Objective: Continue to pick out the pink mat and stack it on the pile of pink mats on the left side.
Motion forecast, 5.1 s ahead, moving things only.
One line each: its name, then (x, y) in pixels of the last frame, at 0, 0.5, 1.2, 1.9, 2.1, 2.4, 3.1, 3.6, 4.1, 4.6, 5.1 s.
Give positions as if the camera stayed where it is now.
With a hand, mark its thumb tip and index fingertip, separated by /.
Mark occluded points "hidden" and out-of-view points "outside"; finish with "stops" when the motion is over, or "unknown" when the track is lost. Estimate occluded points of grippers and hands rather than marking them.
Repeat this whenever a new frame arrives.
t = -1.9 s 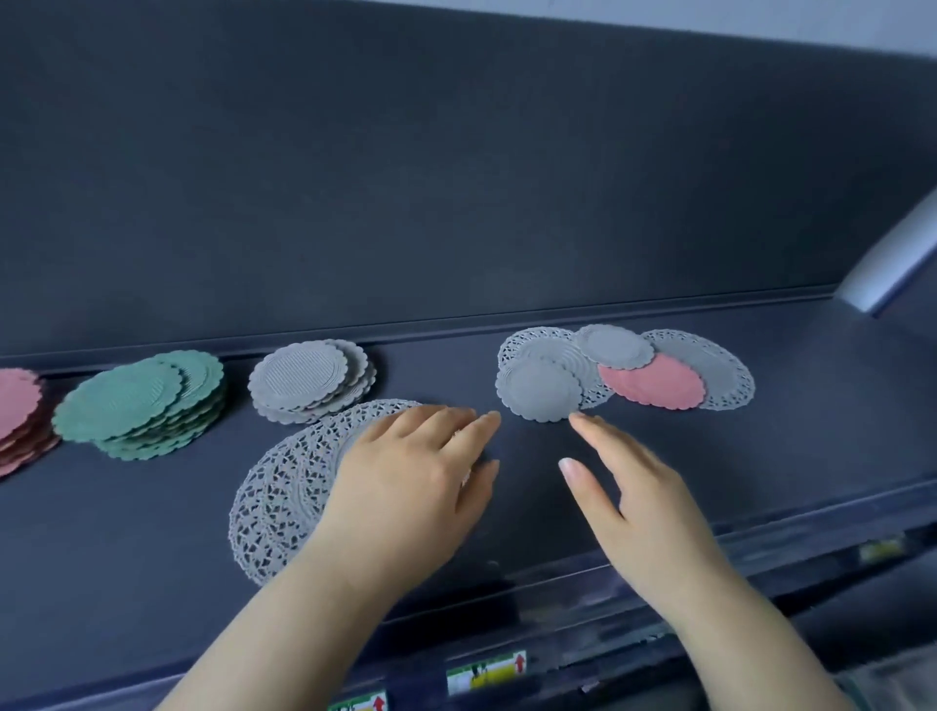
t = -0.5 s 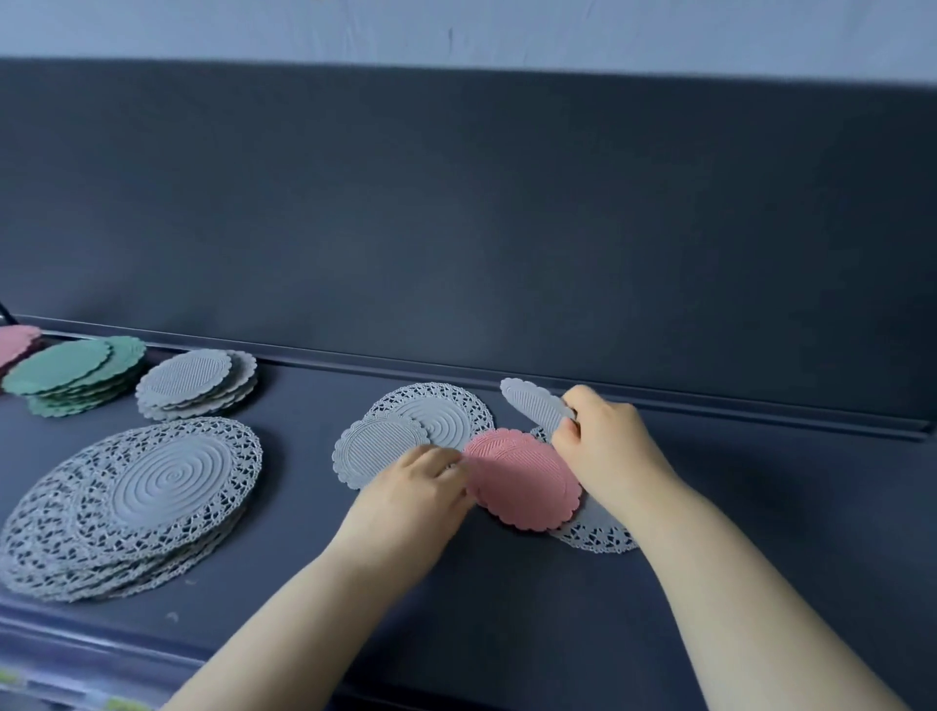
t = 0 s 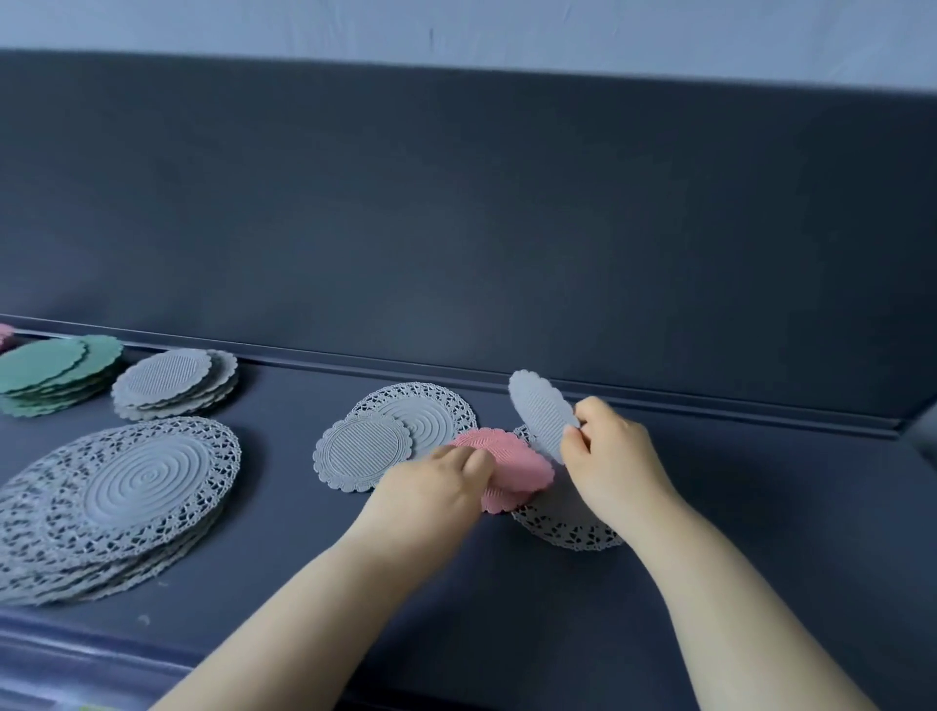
small gray scalloped mat: (543, 413) (368, 360) (165, 374) (178, 376) stops
pink scalloped mat: (502, 466) (303, 406) outside outside outside outside outside stops
left hand: (448, 529)/(470, 501) (231, 412)/(259, 401) outside outside outside outside outside outside (30, 513)/(86, 478) (137, 481)/(185, 456) (449, 510)/(446, 514)
right hand: (576, 424)/(581, 439) (403, 374)/(399, 397) (155, 402)/(168, 378) (16, 379)/(69, 327) outside outside outside outside/(50, 406) (128, 540)/(183, 475) (274, 493)/(311, 439) (534, 518)/(552, 488)

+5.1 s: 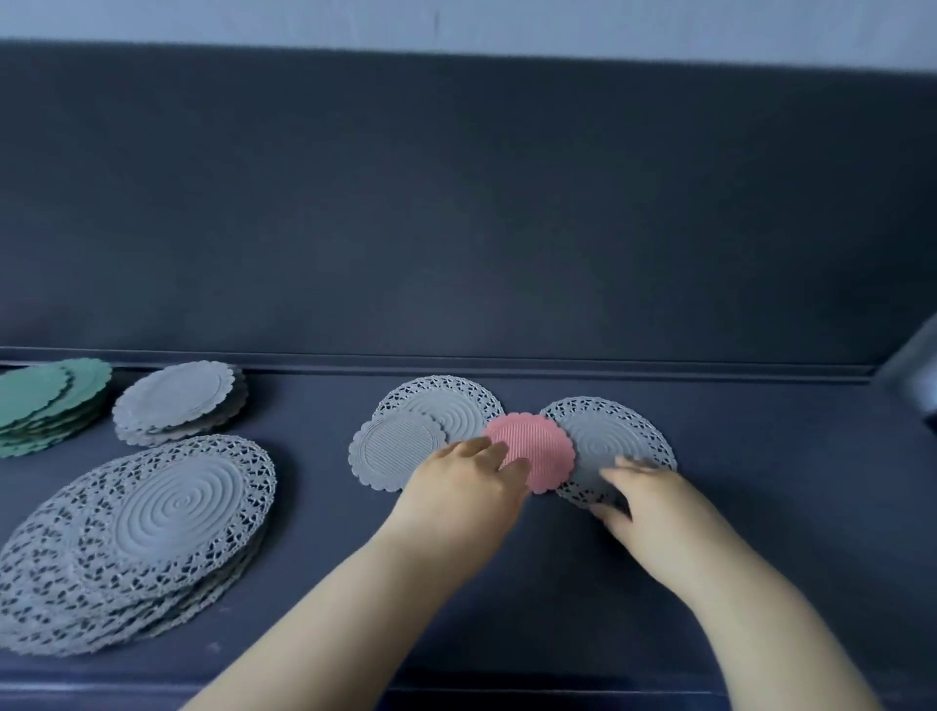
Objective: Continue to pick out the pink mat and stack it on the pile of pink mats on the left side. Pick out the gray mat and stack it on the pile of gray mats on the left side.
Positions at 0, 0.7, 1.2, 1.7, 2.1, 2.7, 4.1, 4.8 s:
pink scalloped mat: (529, 452) (547, 420) (403, 385) outside outside (42, 488) outside outside
large gray lace mat: (605, 449) (608, 434) (500, 403) (163, 470) (163, 491) (159, 483) (161, 494) (161, 494)
left hand: (511, 494)/(502, 499) (514, 471)/(557, 416) (351, 436)/(369, 389) outside outside outside/(10, 501) outside outside
right hand: (588, 491)/(594, 461) (655, 474)/(642, 474) (556, 436)/(529, 409) (164, 506)/(116, 454) (86, 578)/(113, 552) (115, 512)/(125, 569) outside outside

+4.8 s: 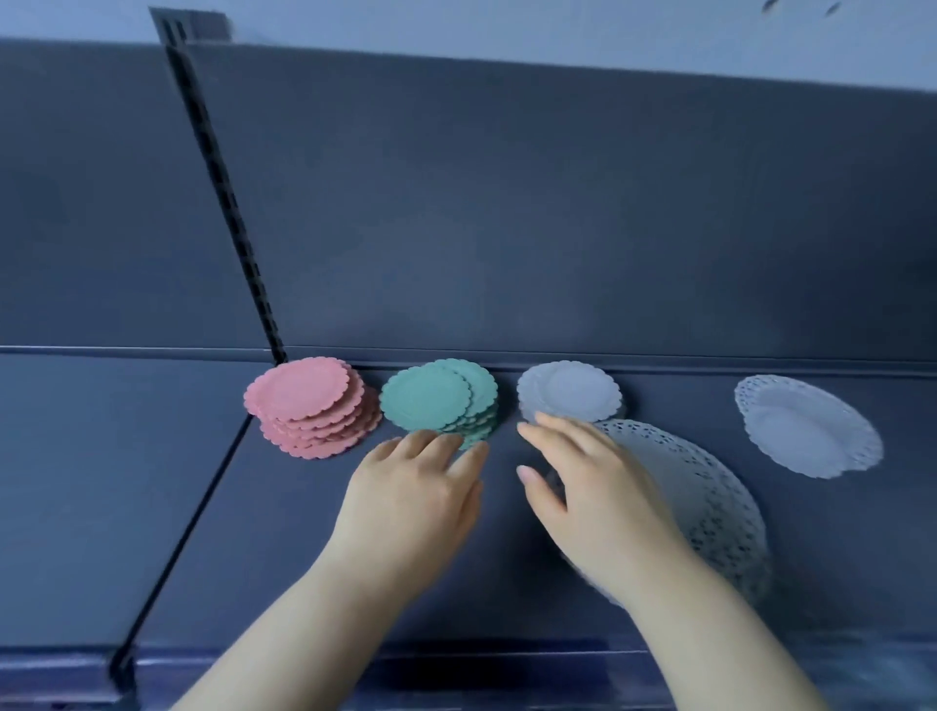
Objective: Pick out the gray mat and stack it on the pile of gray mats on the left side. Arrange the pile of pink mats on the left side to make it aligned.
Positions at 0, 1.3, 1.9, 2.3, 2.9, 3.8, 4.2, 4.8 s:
small gray scalloped mat: (795, 440) (785, 440) (789, 438) (858, 429) (677, 438) (554, 479) (550, 447) (579, 391)
large gray lace mat: (811, 421) (811, 421) (819, 410) (818, 408) (783, 410) (679, 493) (652, 506) (669, 502)
left hand: (464, 482)/(465, 463) (831, 482)/(808, 426) (820, 474)/(813, 458) (885, 465)/(864, 423) (706, 471)/(679, 440) (568, 505)/(549, 483) (567, 466)/(549, 449) (561, 407)/(585, 380)
right hand: (528, 474)/(526, 438) (856, 452)/(835, 421) (895, 448)/(863, 437) (899, 435)/(867, 423) (852, 416)/(838, 423) (651, 475)/(711, 530) (629, 438)/(645, 484) (615, 437)/(667, 485)

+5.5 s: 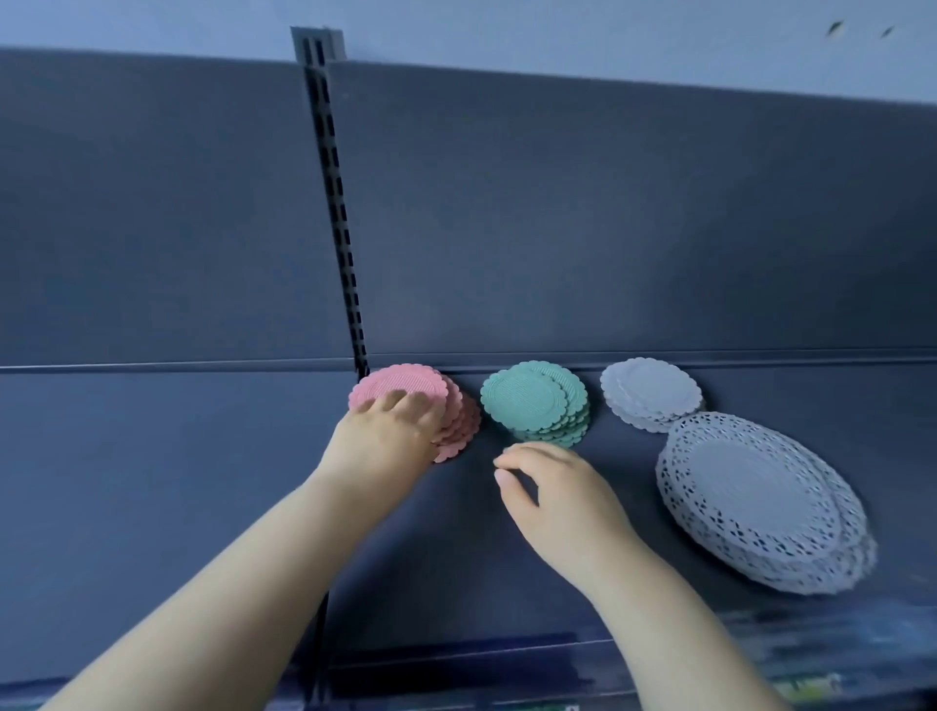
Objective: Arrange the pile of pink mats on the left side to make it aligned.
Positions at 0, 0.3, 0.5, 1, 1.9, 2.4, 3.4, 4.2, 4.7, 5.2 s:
stack of pink mats: (419, 410) (419, 410) (421, 406) (420, 422) (409, 423) (348, 411) outside outside outside outside
left hand: (420, 470)/(429, 422) (425, 435)/(437, 383) (393, 426)/(424, 364) (420, 463)/(418, 435) (419, 440)/(436, 369) (333, 428)/(338, 377) outside outside outside outside
right hand: (501, 463)/(491, 451) (465, 447)/(456, 439) (478, 452)/(470, 441) (450, 411)/(451, 428) (413, 419)/(437, 416) (366, 435)/(386, 399) outside outside outside outside

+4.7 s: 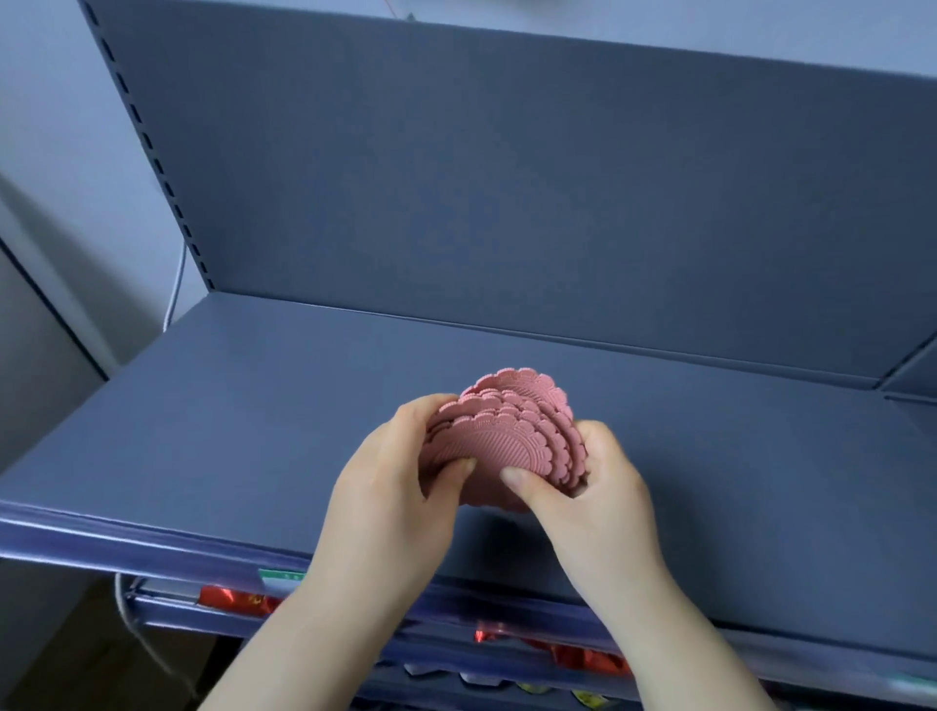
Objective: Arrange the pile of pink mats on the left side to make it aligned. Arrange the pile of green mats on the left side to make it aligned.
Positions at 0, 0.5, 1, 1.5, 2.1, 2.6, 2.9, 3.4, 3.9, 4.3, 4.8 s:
stack of pink mats: (504, 440) (300, 407) (273, 422) (286, 429) (237, 421) stops
left hand: (461, 468)/(466, 405) (225, 407)/(223, 342) (200, 397)/(187, 319) (222, 390)/(219, 330) (418, 495)/(428, 468) outside outside outside outside outside outside
right hand: (505, 473)/(538, 454) (252, 425)/(292, 396) (209, 413)/(246, 386) (244, 407)/(301, 394) (457, 496)/(484, 446) outside outside outside outside outside outside

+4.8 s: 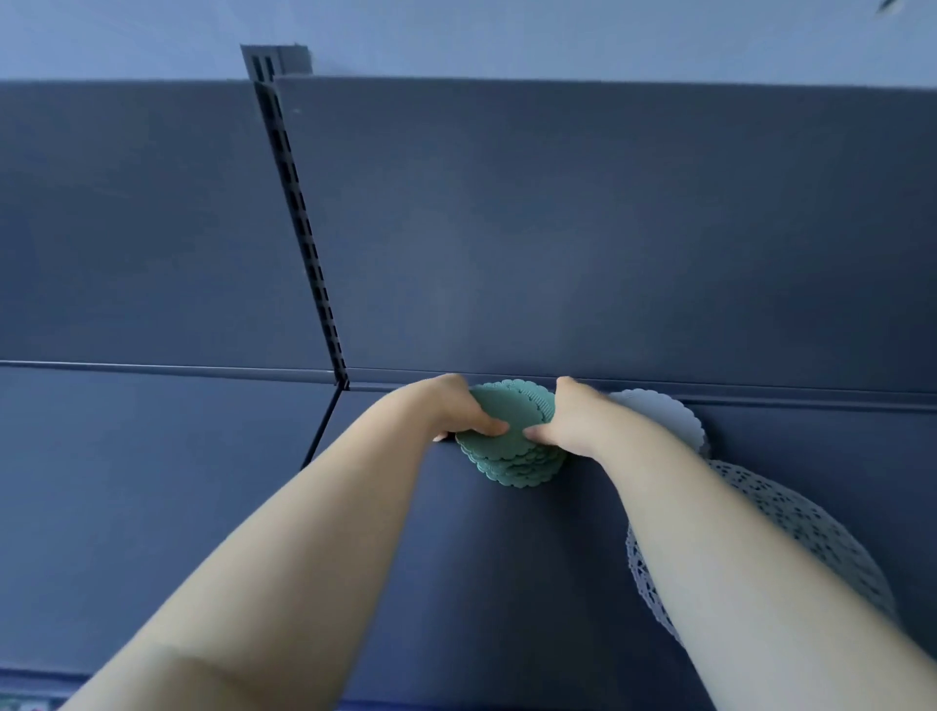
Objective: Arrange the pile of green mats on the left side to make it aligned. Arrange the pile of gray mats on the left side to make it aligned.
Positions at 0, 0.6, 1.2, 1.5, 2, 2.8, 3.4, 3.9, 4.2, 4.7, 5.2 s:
stack of green mats: (512, 431) (514, 425) (523, 431) (492, 420) (271, 468) (8, 480) outside outside outside outside outside
left hand: (507, 430)/(468, 426) (508, 427)/(477, 398) (508, 434)/(480, 409) (481, 437)/(451, 416) (219, 492)/(173, 455) outside outside outside outside outside outside
right hand: (524, 430)/(563, 397) (521, 433)/(550, 421) (525, 444)/(558, 398) (506, 442)/(540, 395) (257, 510)/(281, 463) outside/(5, 478) outside outside outside outside outside

